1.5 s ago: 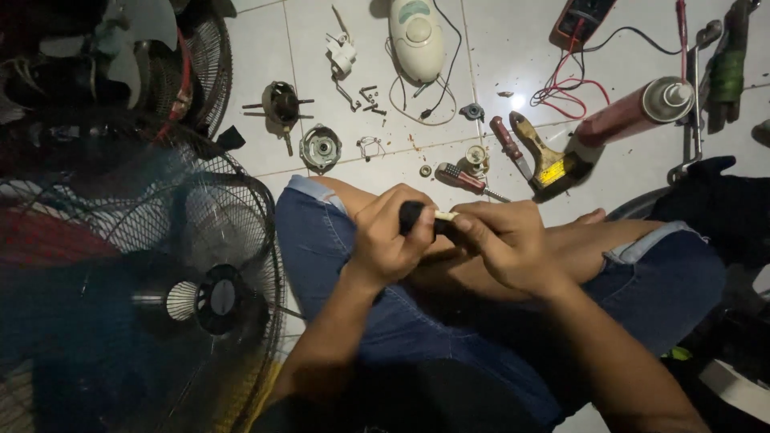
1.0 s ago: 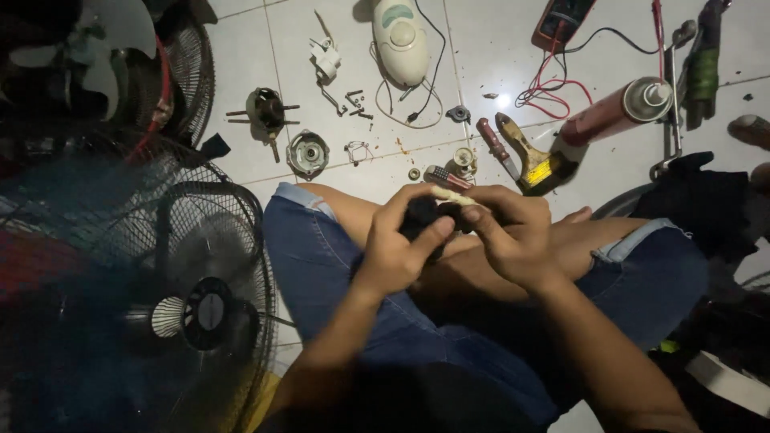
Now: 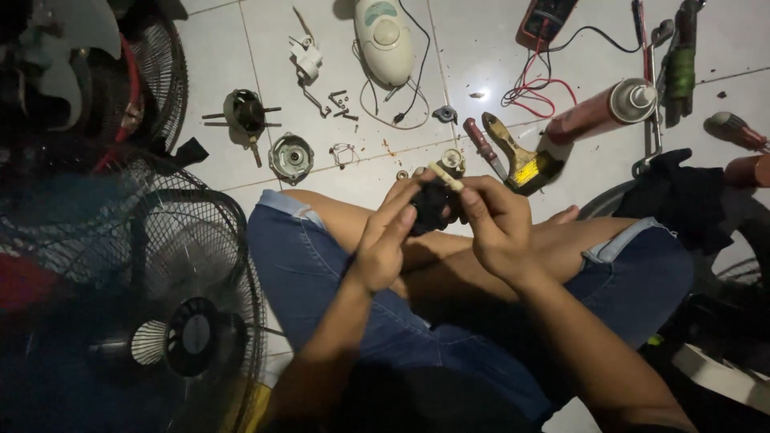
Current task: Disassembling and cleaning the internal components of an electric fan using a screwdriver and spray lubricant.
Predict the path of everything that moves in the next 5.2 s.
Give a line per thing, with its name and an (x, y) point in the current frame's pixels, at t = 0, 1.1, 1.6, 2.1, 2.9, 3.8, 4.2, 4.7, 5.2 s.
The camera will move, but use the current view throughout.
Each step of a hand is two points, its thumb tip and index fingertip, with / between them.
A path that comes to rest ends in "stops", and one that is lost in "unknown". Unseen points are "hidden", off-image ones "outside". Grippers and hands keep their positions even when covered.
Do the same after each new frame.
black cleaning cloth: (431, 206) (456, 163) (440, 182) (456, 155) (416, 158) (420, 158) (419, 157) (424, 159) (429, 166)
cream plastic shaft: (448, 179) (475, 135) (452, 135) (450, 135) (440, 125) stops
red spray lubricant can: (600, 113) (608, 125) (639, 122) (553, 166) (536, 169) (536, 170) (538, 171) (535, 162) (539, 162)
left hand: (420, 210)/(442, 178) (476, 165)/(470, 139) (439, 159)/(463, 153) (441, 167)/(454, 138) (434, 156)/(433, 126) (435, 158)/(436, 128) stops
right hand: (466, 192)/(445, 193) (617, 126)/(670, 104) (670, 134)/(709, 95) (559, 195)/(642, 139) (522, 195)/(553, 194) (529, 203)/(591, 151) (534, 208)/(588, 155) (527, 197)/(586, 147) (530, 199)/(585, 148)

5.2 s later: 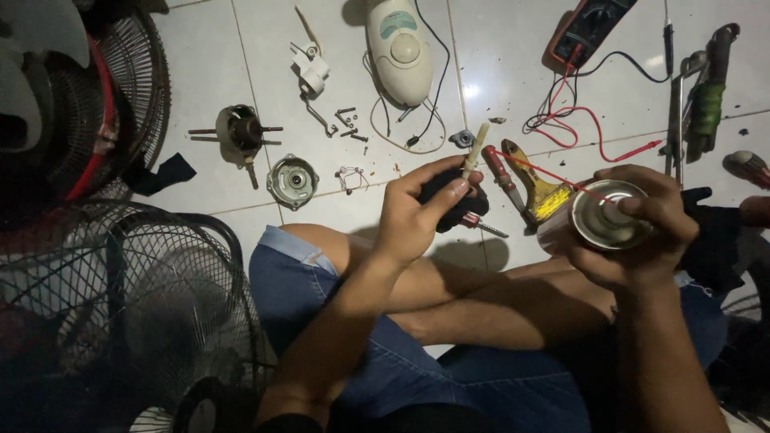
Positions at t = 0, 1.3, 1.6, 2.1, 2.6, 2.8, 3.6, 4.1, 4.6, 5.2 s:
black cleaning cloth: (455, 200) (456, 201) (449, 195) (445, 191) (458, 201) (456, 200) (460, 219) (462, 254) (473, 268) (471, 291)
cream plastic shaft: (475, 150) (479, 157) (481, 158) (478, 157) (479, 157) (479, 156) (475, 165) (470, 204) (493, 215) (510, 249)
red spray lubricant can: (594, 220) (594, 218) (597, 218) (599, 219) (598, 217) (598, 215) (648, 158) (642, 147) (677, 193) (677, 193)
left hand: (461, 188)/(466, 159) (465, 192)/(471, 164) (468, 195)/(467, 164) (467, 191)/(463, 161) (465, 191)/(467, 164) (463, 190)/(465, 163) (451, 193)/(467, 172) (453, 232)/(465, 206) (474, 245)/(481, 221) (499, 279)/(505, 255)
right hand: (560, 240)/(638, 203) (560, 234)/(638, 201) (567, 238)/(639, 200) (561, 243)/(640, 203) (561, 235)/(637, 197) (563, 233)/(635, 195) (635, 141)/(714, 107) (628, 121)/(699, 105) (615, 160)/(628, 138) (513, 254)/(524, 225)

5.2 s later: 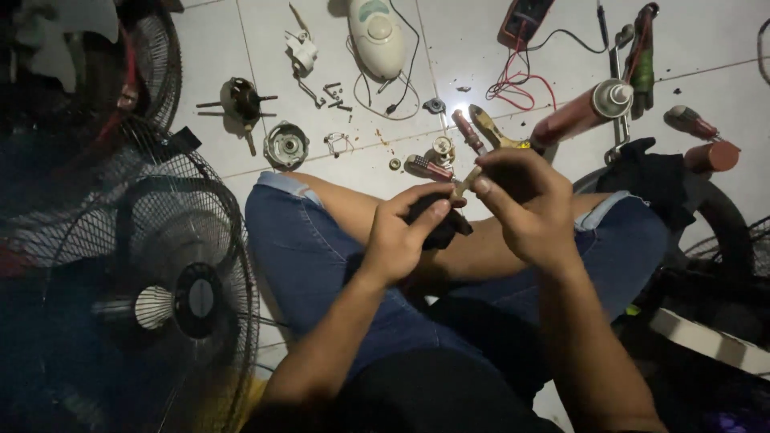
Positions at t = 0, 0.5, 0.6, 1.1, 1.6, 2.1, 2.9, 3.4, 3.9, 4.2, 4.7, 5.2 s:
black cleaning cloth: (439, 223) (435, 213) (438, 217) (420, 206) (436, 202) (429, 222) (423, 218) (343, 177) (414, 223) (410, 220) (399, 219) (414, 241)
cream plastic shaft: (467, 183) (434, 176) (437, 178) (453, 174) (429, 176) (405, 184) (401, 186) (427, 223) (413, 229) (420, 227) (429, 224) (442, 234)
left hand: (459, 207)/(464, 190) (432, 189)/(435, 170) (430, 190)/(434, 174) (413, 180)/(411, 158) (431, 204)/(443, 185) (430, 199)/(439, 210) (427, 197)/(440, 205) (312, 143)/(340, 161) (415, 199)/(427, 215) (397, 193)/(422, 213) (423, 207)/(411, 209) (433, 238)/(436, 232)
right hand: (469, 187)/(476, 163) (445, 195)/(447, 188) (438, 198)/(440, 189) (459, 187)/(459, 176) (450, 202)/(446, 186) (447, 217)/(438, 227) (444, 219)/(439, 235) (446, 245)/(440, 260) (444, 249)/(431, 236) (427, 248)/(429, 274) (438, 225)/(429, 217) (452, 236)/(448, 256)

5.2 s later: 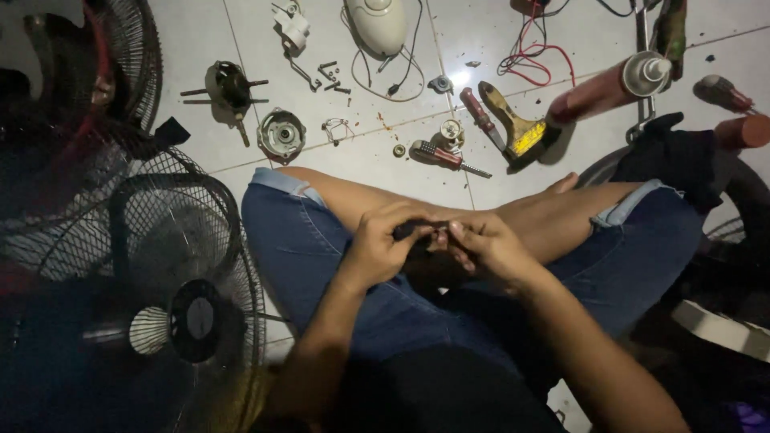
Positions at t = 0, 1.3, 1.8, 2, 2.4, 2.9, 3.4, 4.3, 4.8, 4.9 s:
black cleaning cloth: (411, 230) (431, 221) (391, 223) (398, 217) (401, 217) (404, 221) (409, 212) (420, 211) (414, 214) (424, 214)
cream plastic shaft: (440, 225) (443, 211) (409, 101) (403, 106) (395, 112) (414, 92) stops
small cream plastic gear: (398, 150) (398, 150) (398, 150) (398, 150) (398, 150) (395, 146) (393, 142) (444, 197) (433, 199) (426, 200)
left hand: (432, 226)/(434, 220) (425, 210)/(421, 204) (403, 193)/(407, 197) (410, 205)/(410, 199) (399, 217)/(408, 196) (407, 220)/(421, 209) (396, 211)/(413, 186) (435, 213)/(436, 176) (442, 220)/(438, 184) (436, 233)/(434, 183)
right hand: (451, 220)/(448, 242) (485, 225)/(474, 215) (438, 119)/(437, 118) (432, 118)/(429, 113) (426, 119)/(427, 116) (403, 160)/(399, 150) (403, 150)/(405, 140) (443, 207)/(448, 191) (437, 210)/(448, 191) (478, 181)/(488, 156)

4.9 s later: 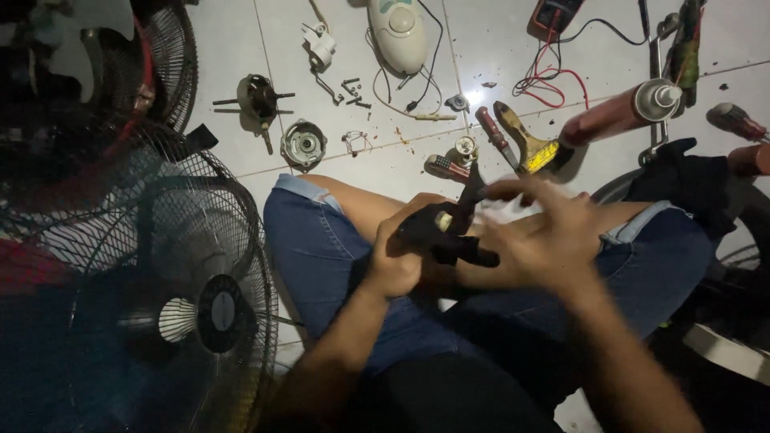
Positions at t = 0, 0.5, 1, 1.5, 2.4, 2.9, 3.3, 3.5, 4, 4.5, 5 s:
black cleaning cloth: (439, 235) (463, 235) (451, 222) (453, 204) (447, 188) (446, 195) (450, 195) (444, 198) (448, 203) (441, 199) (441, 202)
red spray lubricant can: (620, 113) (629, 105) (675, 106) (593, 273) (561, 292) (562, 290) (564, 289) (566, 283) (547, 280) stops
small cream plastic gear: (443, 221) (450, 218) (446, 205) (443, 193) (440, 193) (439, 191) (439, 192) (436, 192) (430, 185) (425, 182) (417, 184)
left hand: (450, 253)/(450, 205) (432, 237)/(450, 200) (404, 218)/(444, 194) (426, 222)/(432, 182) (430, 213)/(430, 174) (425, 215)/(427, 173) (427, 218)/(428, 175) (413, 219)/(426, 167) (410, 199)/(420, 154) (396, 192)/(421, 176) (398, 186)/(426, 185)
right hand: (492, 205)/(503, 182) (636, 102)/(704, 73) (722, 124)/(715, 99) (564, 304)/(636, 250) (528, 337)/(569, 282) (531, 336)/(568, 281) (530, 332)/(577, 278) (533, 329)/(589, 270) (516, 326)/(542, 268) (514, 322)/(548, 263) (512, 322)/(547, 263)

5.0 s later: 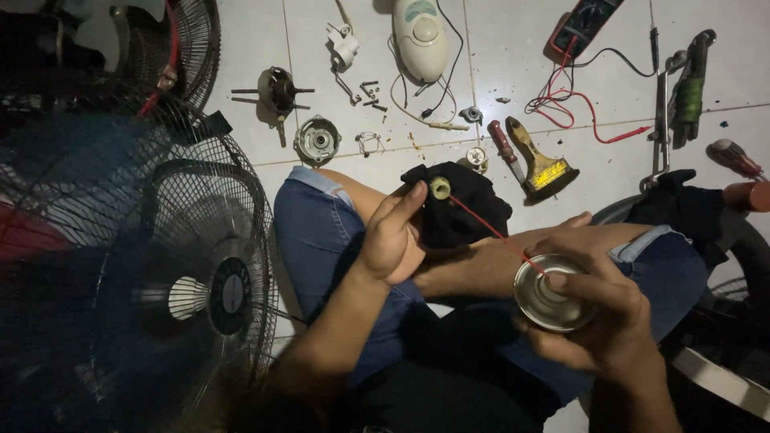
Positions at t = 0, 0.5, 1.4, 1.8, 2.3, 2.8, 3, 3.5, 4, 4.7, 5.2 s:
black cleaning cloth: (461, 207) (457, 207) (463, 198) (463, 195) (457, 199) (448, 209) (456, 200) (442, 208) (442, 205) (450, 224) (461, 199)
red spray lubricant can: (555, 291) (556, 290) (553, 292) (552, 289) (567, 278) (633, 128) (633, 125) (618, 135) (619, 139) (626, 140) (626, 140)
small cream plastic gear: (440, 188) (435, 189) (443, 184) (448, 182) (435, 184) (422, 189) (428, 189) (428, 192) (440, 196) (459, 203) (478, 190)
left hand: (420, 188)/(448, 189) (416, 188)/(442, 187) (422, 190)/(443, 186) (427, 196)/(446, 178) (417, 190)/(442, 178) (407, 186)/(427, 178) (418, 193)/(428, 181) (418, 186)/(430, 182) (425, 200)/(428, 185) (459, 190)/(454, 200) (408, 197)/(453, 177)
right hand: (520, 332)/(562, 274) (522, 331)/(564, 275) (522, 336)/(565, 279) (523, 333)/(565, 276) (533, 310)/(587, 262) (635, 114)/(687, 81) (635, 102)/(686, 79) (629, 113)/(681, 102) (628, 125)/(684, 115) (467, 208)/(465, 189) (483, 197)/(492, 176)

